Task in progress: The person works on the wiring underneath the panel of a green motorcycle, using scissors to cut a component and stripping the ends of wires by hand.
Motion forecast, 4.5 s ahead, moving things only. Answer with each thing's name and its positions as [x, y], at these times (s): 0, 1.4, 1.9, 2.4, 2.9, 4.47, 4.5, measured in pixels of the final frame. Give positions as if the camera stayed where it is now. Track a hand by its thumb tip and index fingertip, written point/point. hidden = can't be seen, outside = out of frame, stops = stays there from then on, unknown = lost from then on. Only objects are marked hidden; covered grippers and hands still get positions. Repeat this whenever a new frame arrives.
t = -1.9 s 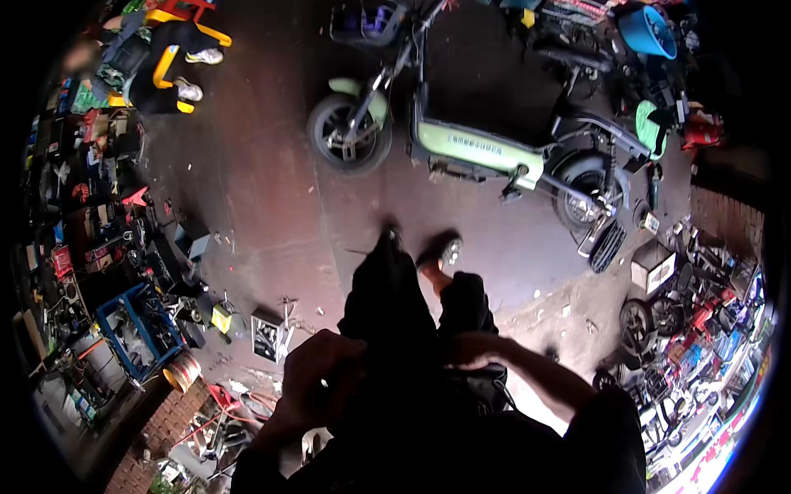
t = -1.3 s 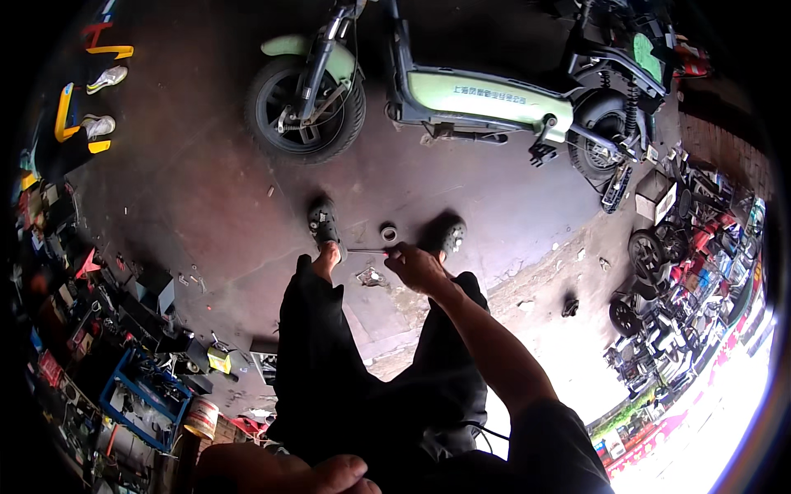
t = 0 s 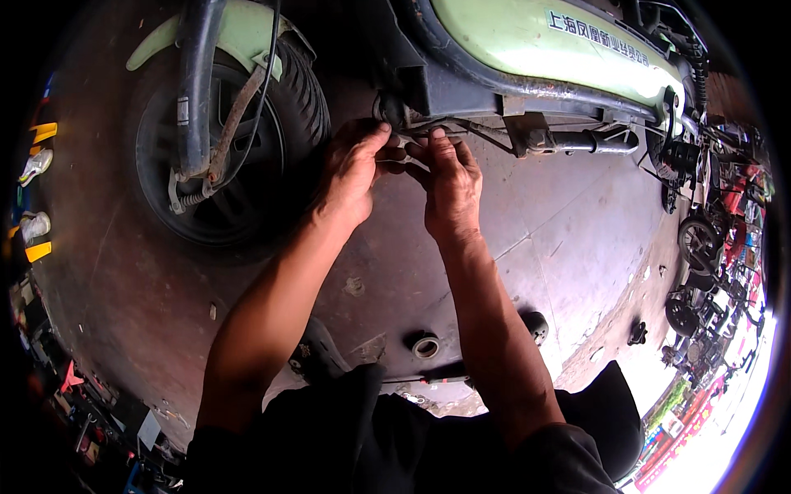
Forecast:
motorcycle wire bundle: [402, 133] [402, 132] [401, 133] [398, 131] [401, 126] [383, 128] [382, 127]
left hand: [383, 126]/[390, 130] [378, 133]/[388, 126] [384, 127]/[390, 128] [383, 142]/[385, 130] [386, 117]/[386, 112] [380, 125]/[387, 120] [379, 124]/[386, 119]
right hand: [437, 134]/[429, 137] [433, 139]/[426, 129] [429, 140]/[418, 141] [413, 136]/[399, 149] [412, 138]/[394, 141] [389, 135]/[378, 145] [386, 136]/[376, 145]

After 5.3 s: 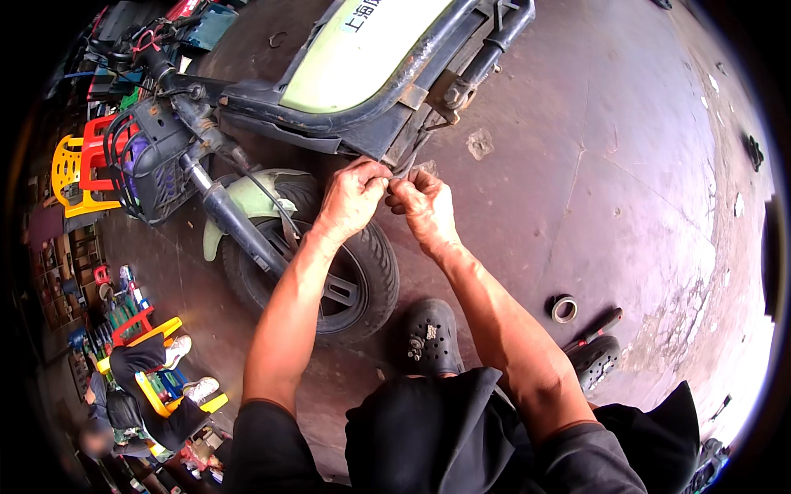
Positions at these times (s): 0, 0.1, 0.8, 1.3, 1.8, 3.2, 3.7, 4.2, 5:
left hand: [381, 179]/[385, 174] [381, 180]/[384, 173] [386, 175]/[384, 171] [382, 173]/[383, 172] [378, 181]/[384, 174] [447, 293]/[449, 286] [462, 276]/[461, 271] [466, 254]/[467, 248] [498, 266]/[468, 224]
right hand: [397, 184]/[396, 191] [399, 185]/[395, 191] [401, 184]/[396, 191] [398, 183]/[396, 192] [405, 185]/[396, 189] [579, 339]/[580, 331] [572, 275]/[574, 257] [484, 100]/[478, 75] [522, 304]/[523, 285]

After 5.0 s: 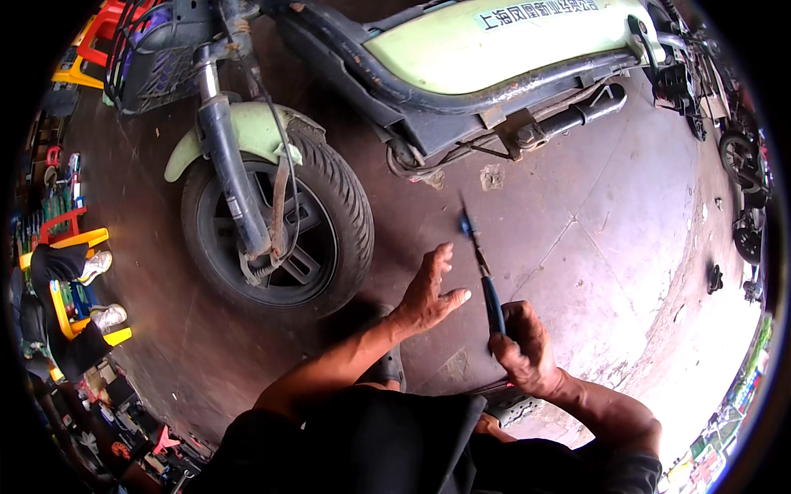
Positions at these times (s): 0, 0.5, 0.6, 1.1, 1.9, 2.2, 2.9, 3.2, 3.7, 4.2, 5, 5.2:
blue-handled scissors: [483, 269] [413, 258] [404, 263] [402, 269] [424, 250] [471, 244] [467, 231] [463, 232] [472, 227] [479, 221] [444, 240] [439, 243]
motorcycle wire bundle: [414, 173] [414, 173] [414, 173] [408, 171] [405, 162] [413, 164] [415, 167] [412, 167] [416, 156] [409, 159] stops
left hand: [465, 295]/[451, 246] [450, 299]/[458, 266] [441, 305]/[456, 273] [428, 311]/[415, 304] [452, 278]/[438, 267] [496, 261]/[483, 261] [491, 249]/[469, 242] [483, 250]/[471, 246] [496, 245]/[489, 248] [504, 238]/[489, 237] [472, 256]/[448, 257] [466, 263]/[440, 261]
right hand: [493, 341]/[497, 324] [446, 352]/[444, 327] [445, 350]/[437, 324] [436, 203]/[425, 176] [436, 184]/[411, 163] [432, 188]/[410, 168] [430, 172]/[413, 166] [434, 174]/[415, 168] [451, 167]/[433, 169] [424, 174]/[416, 161] stops

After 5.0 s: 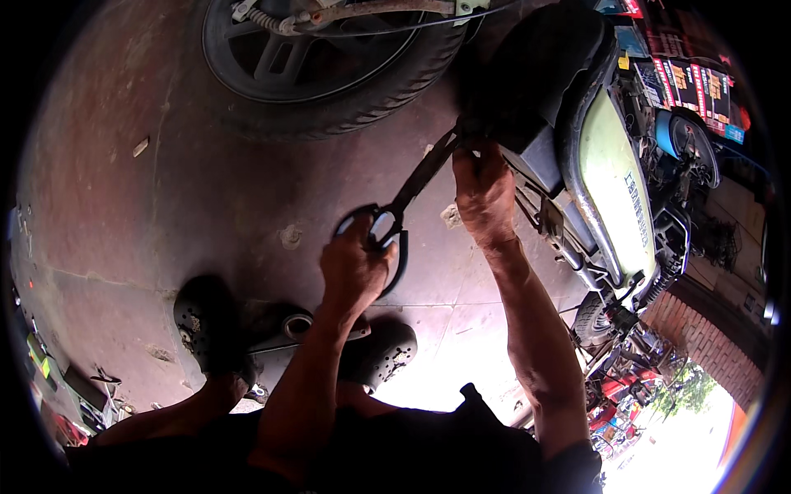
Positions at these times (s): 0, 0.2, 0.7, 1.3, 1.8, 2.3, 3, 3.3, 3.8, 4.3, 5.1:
blue-handled scissors: [397, 207] [392, 204] [395, 206] [388, 205] [372, 145] [342, 211] [356, 227] stops
motorcycle wire bundle: [465, 133] [465, 134] [464, 133] [464, 134] [465, 136] [467, 132] [462, 143] [455, 143] stops
left hand: [391, 244]/[375, 221] [381, 243]/[368, 216] [386, 249]/[378, 220] [384, 248]/[374, 232] [311, 170]/[327, 132] [320, 238]/[316, 217] [448, 135]/[451, 132] [443, 137]/[450, 132] [446, 128]/[446, 122] [458, 127]/[451, 127] [455, 126]/[457, 125]
right hand: [463, 153]/[465, 144] [464, 153]/[466, 145] [460, 154]/[459, 146] [464, 154]/[460, 148] [460, 157]/[459, 150] [466, 146]/[468, 143] [455, 187]/[433, 186] [439, 213]/[428, 208] [446, 154]/[440, 147] [453, 145]/[442, 135] [447, 148]/[441, 138]

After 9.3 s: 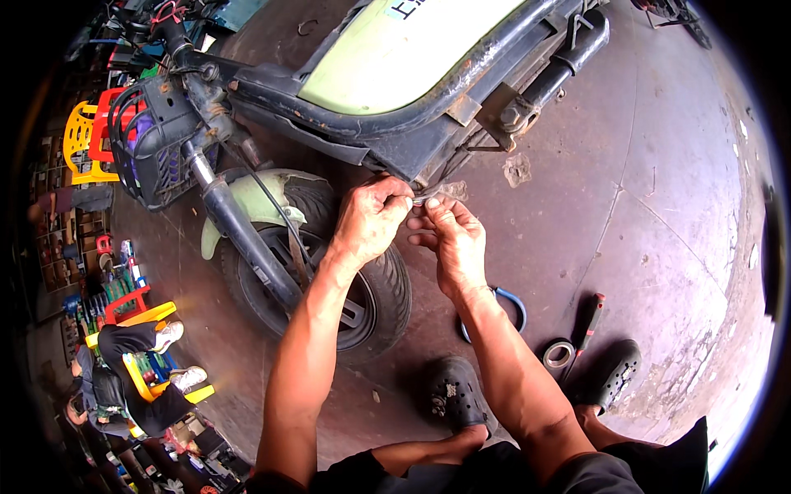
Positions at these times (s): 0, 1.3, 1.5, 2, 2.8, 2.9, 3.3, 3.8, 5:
left hand: [405, 200]/[407, 198] [406, 205]/[406, 195] [412, 214]/[413, 213] [417, 203]/[429, 205] [406, 207]/[406, 220] [405, 214]/[405, 226] [406, 215]/[412, 218] [410, 202]/[422, 209] [413, 206]/[408, 190]
right hand: [435, 200]/[425, 204] [437, 215]/[428, 217] [444, 211]/[437, 216] [444, 205]/[441, 216] [425, 190]/[432, 211] stops

